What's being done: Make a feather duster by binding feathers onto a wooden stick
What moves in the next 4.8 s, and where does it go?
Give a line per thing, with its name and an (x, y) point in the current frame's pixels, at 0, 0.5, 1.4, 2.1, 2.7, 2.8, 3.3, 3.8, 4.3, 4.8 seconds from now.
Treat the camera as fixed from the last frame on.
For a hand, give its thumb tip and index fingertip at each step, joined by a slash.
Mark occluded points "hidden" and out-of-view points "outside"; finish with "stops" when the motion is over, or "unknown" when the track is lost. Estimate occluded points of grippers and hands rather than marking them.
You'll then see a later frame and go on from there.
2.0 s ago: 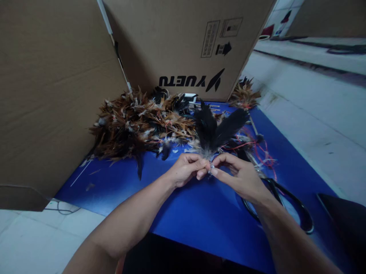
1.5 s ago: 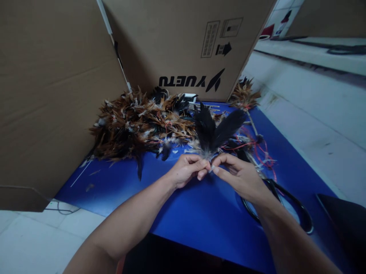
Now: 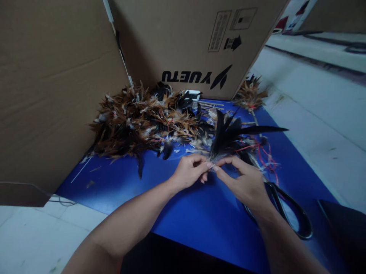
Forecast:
bunch of black feathers: (224, 137) (224, 136) (226, 138) (227, 139) (230, 142) (230, 142) (226, 140) (223, 137) (224, 138) (227, 140)

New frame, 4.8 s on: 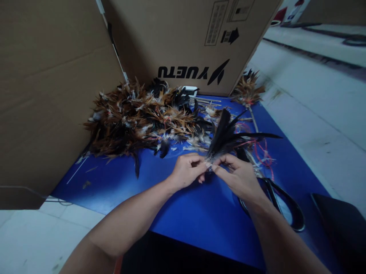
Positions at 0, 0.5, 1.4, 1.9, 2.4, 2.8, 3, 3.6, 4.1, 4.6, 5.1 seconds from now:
bunch of black feathers: (224, 137) (221, 136) (220, 136) (222, 136) (222, 137) (222, 137) (218, 136) (214, 132) (205, 126) (204, 124) (202, 123)
white string: (210, 166) (209, 166) (209, 165) (209, 165) (209, 165) (209, 165) (209, 165) (208, 159) (222, 151) (218, 153) (215, 154)
left hand: (212, 164)/(206, 173) (212, 163)/(205, 173) (211, 163)/(208, 171) (211, 162)/(208, 170) (210, 162)/(209, 169) (210, 163)/(208, 170) (209, 161)/(205, 171) (207, 158)/(204, 167) (204, 150)/(202, 160) (203, 148)/(201, 157) (201, 147)/(200, 156)
right hand: (212, 165)/(215, 167) (213, 164)/(215, 165) (213, 163)/(214, 163) (213, 164)/(214, 166) (213, 163)/(214, 165) (213, 163)/(214, 165) (214, 163)/(215, 166) (210, 162)/(210, 158) (235, 146)/(235, 148) unknown

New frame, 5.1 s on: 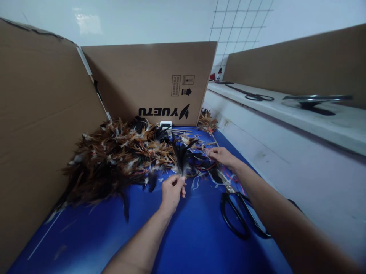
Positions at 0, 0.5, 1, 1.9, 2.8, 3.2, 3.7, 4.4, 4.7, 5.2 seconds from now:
bunch of black feathers: (182, 155) (181, 155) (187, 157) (190, 162) (194, 164) (193, 164) (195, 166) (197, 167) (195, 164) (197, 166)
white string: (197, 179) (199, 178) (201, 178) (199, 182) (199, 185) (200, 185) (200, 190) (202, 189) (202, 186) (201, 191)
left hand: (185, 176)/(186, 185) (185, 176)/(186, 185) (191, 181)/(193, 186) (194, 184)/(193, 191) (197, 188)/(197, 193) (197, 188)/(197, 193) (199, 189)/(197, 195) stops
right hand: (208, 154)/(208, 158) (218, 153)/(221, 152) (211, 172)/(211, 165) (206, 180)/(216, 175) (202, 183)/(212, 179) (204, 184)/(211, 178) (201, 189)/(200, 189) (204, 187)/(205, 190) (208, 183)/(207, 185) (203, 188)/(203, 192)

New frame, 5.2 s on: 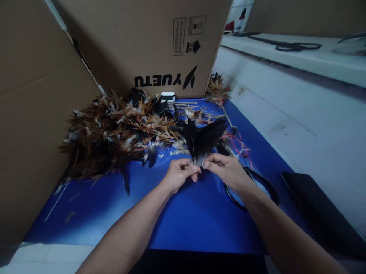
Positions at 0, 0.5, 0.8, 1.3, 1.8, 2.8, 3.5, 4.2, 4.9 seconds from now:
bunch of black feathers: (200, 140) (199, 140) (197, 138) (199, 140) (200, 139) (199, 139) (195, 137) (186, 133) (174, 128)
white string: (202, 166) (203, 165) (202, 164) (202, 165) (204, 164) (203, 160) (201, 162) (201, 160) (203, 149)
left hand: (201, 166)/(200, 172) (201, 166)/(200, 172) (199, 165)/(199, 170) (200, 165)/(200, 170) (200, 165)/(200, 171) (200, 165)/(199, 170) (199, 164)/(198, 169) (195, 158)/(196, 164) (186, 152)/(186, 156)
right hand: (205, 163)/(205, 167) (209, 161)/(209, 166) (207, 162)/(206, 166) (204, 164)/(206, 166) (205, 161)/(207, 158) (205, 160)/(212, 153) (208, 160)/(204, 154) (209, 159)/(202, 159) (208, 137)/(202, 135)

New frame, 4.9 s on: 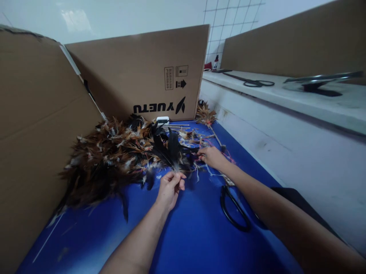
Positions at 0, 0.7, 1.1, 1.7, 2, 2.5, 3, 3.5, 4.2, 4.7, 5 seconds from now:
bunch of black feathers: (170, 151) (171, 151) (171, 150) (172, 151) (172, 152) (172, 151) (183, 153) (189, 156) (190, 157) (187, 155) (187, 155)
single black feather: hidden hidden hidden hidden hidden hidden hidden (202, 176) (197, 189) stops
tangle of pink and white strings: (220, 155) (219, 145) stops
left hand: (182, 173)/(182, 177) (182, 173)/(184, 177) (182, 173)/(184, 177) (182, 173)/(184, 178) (182, 173)/(184, 177) (182, 173)/(184, 178) (187, 176)/(189, 182) (190, 178)/(192, 187) (192, 180)/(193, 181) (189, 178)/(189, 179) (188, 178)/(189, 181)
right hand: (201, 157)/(197, 155) (218, 135)/(215, 133) (196, 152)/(194, 149) unknown

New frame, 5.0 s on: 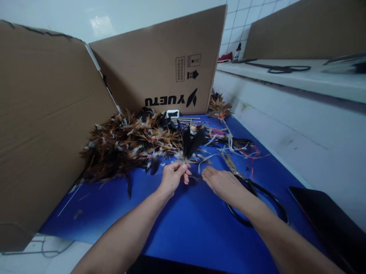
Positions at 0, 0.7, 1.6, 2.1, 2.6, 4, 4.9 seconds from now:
bunch of black feathers: (190, 142) (187, 142) (184, 141) (199, 147) (198, 149) (204, 155) (211, 162)
single black feather: (197, 178) (203, 192) (206, 166) (199, 173) (202, 178) (224, 169) (224, 161)
left hand: (189, 164)/(190, 168) (186, 162)/(187, 166) (185, 162)/(186, 165) (189, 166)/(189, 174) (187, 166)/(188, 172) (197, 172)/(199, 178) (193, 174)/(193, 185)
right hand: (207, 176)/(205, 178) (209, 182)/(205, 184) (210, 167)/(204, 162) (209, 177)/(203, 171) (213, 179)/(204, 180) (199, 169)/(198, 172) (196, 172)/(197, 175)

